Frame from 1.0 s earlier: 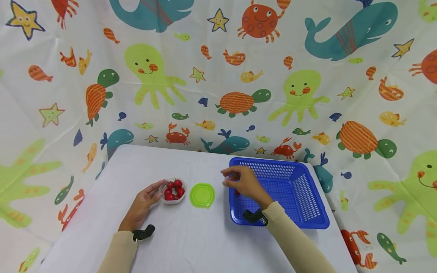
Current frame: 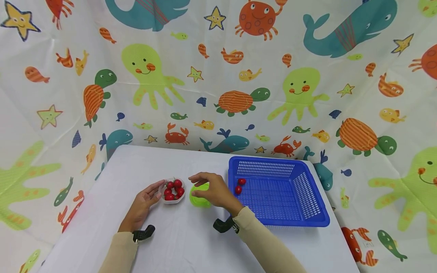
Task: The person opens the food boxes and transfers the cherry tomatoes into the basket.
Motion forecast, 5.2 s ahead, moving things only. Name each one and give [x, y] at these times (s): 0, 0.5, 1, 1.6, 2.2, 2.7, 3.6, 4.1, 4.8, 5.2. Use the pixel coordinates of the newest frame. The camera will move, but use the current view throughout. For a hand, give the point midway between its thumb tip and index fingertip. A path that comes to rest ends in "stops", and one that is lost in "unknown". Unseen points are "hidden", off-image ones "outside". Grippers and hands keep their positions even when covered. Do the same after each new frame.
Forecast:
red cherry tomato: [169, 197] [169, 197] [169, 197] [169, 196] [166, 196] [166, 195] [173, 188] [181, 182] [198, 173] [210, 171]
right hand: [186, 187] [175, 190] [169, 193] [164, 199] [160, 198] [160, 198] [168, 188] [176, 182] [194, 173] [206, 172]

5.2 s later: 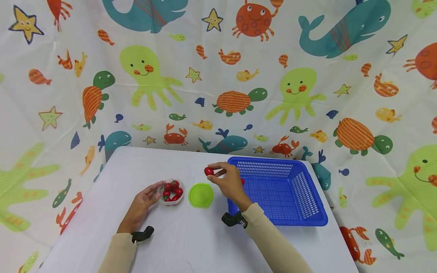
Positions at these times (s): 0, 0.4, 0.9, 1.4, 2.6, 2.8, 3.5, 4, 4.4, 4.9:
red cherry tomato: [208, 171] [220, 170] [232, 171] [241, 173] [249, 178] [249, 178] [249, 181] [248, 187] stops
right hand: [204, 172] [216, 172] [228, 172] [239, 174] [246, 179] [246, 180] [246, 181] [245, 167] [234, 163] [210, 166]

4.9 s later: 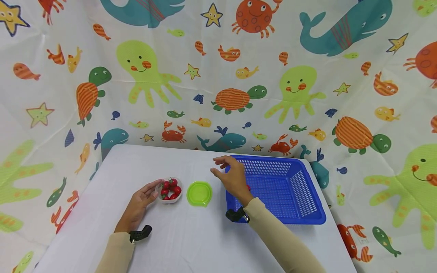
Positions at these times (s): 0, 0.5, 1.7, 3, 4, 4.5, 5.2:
red cherry tomato with green stem: [173, 183] [173, 183] [173, 183] [173, 183] [174, 182] [181, 174] [197, 166]
right hand: [208, 165] [189, 167] [172, 180] [166, 181] [167, 180] [174, 173] [192, 165]

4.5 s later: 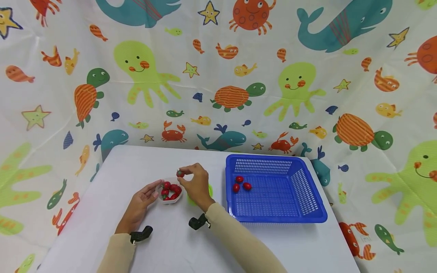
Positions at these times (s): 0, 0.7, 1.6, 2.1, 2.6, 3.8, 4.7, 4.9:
red cherry tomato with green stem: [180, 174] [197, 166] [219, 162] [228, 163] [238, 164] [250, 177] [248, 180] [246, 181]
right hand: [173, 173] [192, 165] [213, 162] [223, 163] [233, 163] [246, 177] [248, 181] [248, 176]

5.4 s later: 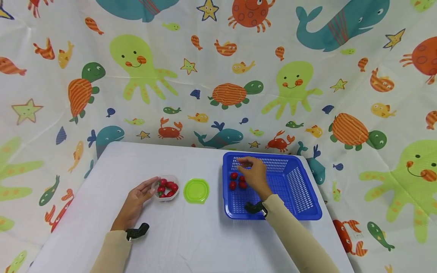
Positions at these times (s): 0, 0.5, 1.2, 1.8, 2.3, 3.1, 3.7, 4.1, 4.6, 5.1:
right hand: [234, 163] [222, 165] [200, 168] [185, 170] [177, 175] [169, 177] [162, 179] [158, 183] [156, 184] [155, 185]

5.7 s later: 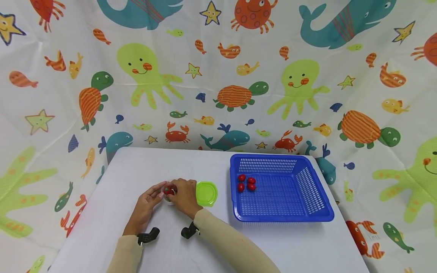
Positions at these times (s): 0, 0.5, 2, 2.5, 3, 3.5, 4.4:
red cherry tomato with green stem: [169, 190] [170, 190] [182, 184] [183, 181] [194, 175] [208, 172] [237, 171]
right hand: [161, 190] [164, 189] [176, 184] [178, 181] [189, 175] [204, 172] [233, 172]

